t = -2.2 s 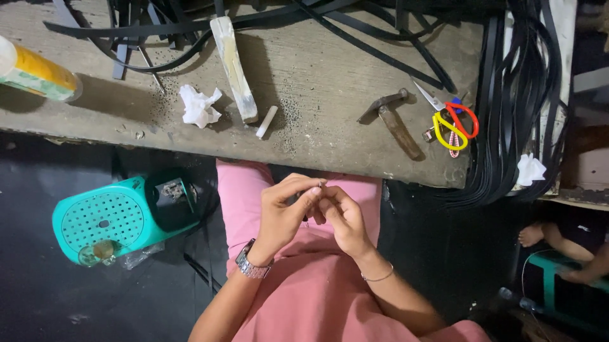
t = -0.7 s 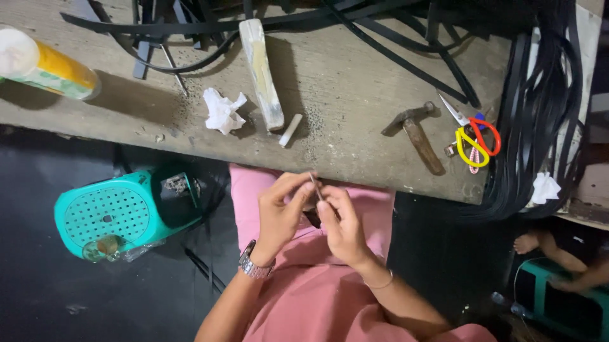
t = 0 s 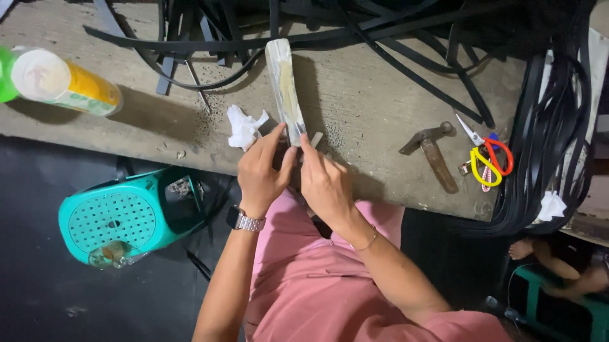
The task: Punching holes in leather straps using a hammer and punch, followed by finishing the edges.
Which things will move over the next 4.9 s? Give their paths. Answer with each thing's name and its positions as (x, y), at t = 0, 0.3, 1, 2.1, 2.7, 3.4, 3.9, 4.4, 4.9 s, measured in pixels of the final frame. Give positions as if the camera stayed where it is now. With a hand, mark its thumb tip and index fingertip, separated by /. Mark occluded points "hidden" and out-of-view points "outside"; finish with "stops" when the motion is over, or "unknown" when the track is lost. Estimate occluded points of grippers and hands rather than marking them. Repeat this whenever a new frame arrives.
small thin metal punch: (301, 132) (300, 131) (296, 94) (292, 83) (298, 123) (298, 117) (298, 112) (294, 94) (297, 115)
right hand: (308, 159)/(302, 136) (307, 158)/(301, 134) (303, 118)/(299, 95) (308, 106)/(295, 90) (307, 147)/(298, 127) (304, 141)/(300, 117) (301, 142)/(298, 116) (304, 122)/(295, 101) (302, 136)/(296, 117)

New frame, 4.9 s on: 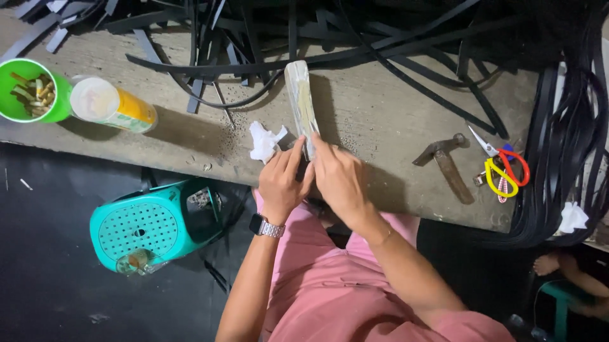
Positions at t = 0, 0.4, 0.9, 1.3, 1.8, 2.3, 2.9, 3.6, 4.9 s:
small thin metal punch: (312, 131) (312, 132) (311, 116) (313, 116) (313, 117) (314, 132) (309, 113) (311, 109) (317, 134)
right hand: (317, 150)/(312, 132) (318, 151)/(311, 133) (314, 143)/(313, 123) (313, 143)/(312, 126) (317, 137)/(313, 125) (316, 144)/(313, 132) (313, 130)/(308, 119) (313, 129)/(310, 119) (319, 151)/(322, 143)

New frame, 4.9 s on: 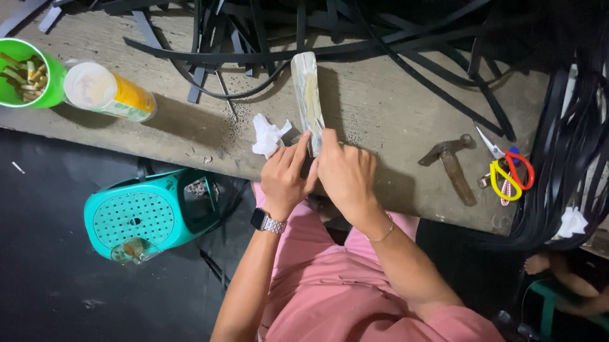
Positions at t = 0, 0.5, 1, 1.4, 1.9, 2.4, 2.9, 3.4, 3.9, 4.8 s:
small thin metal punch: (322, 129) (316, 105) (317, 108) (319, 118) (322, 138) (319, 108) (318, 109) (319, 131) (316, 101) (354, 193)
crumpled white tissue: (269, 135) (269, 135) (269, 135) (269, 135) (269, 135) (269, 135) (269, 135) (269, 135) (269, 135) (340, 175)
left hand: (318, 157)/(309, 132) (318, 156)/(308, 132) (317, 155)/(308, 132) (317, 157)/(309, 133) (318, 156)/(309, 133) (318, 157)/(310, 132) (317, 156)/(308, 133) (319, 158)/(309, 134) (316, 159)/(309, 138) (341, 186)/(338, 170)
right hand: (323, 147)/(326, 138) (318, 122)/(316, 114) (319, 123)/(317, 119) (320, 130)/(317, 127) (321, 148)/(325, 146) (319, 122)/(319, 125) (318, 124)/(317, 121) (322, 139)/(323, 136) (318, 116)/(318, 114) (362, 197)/(352, 202)

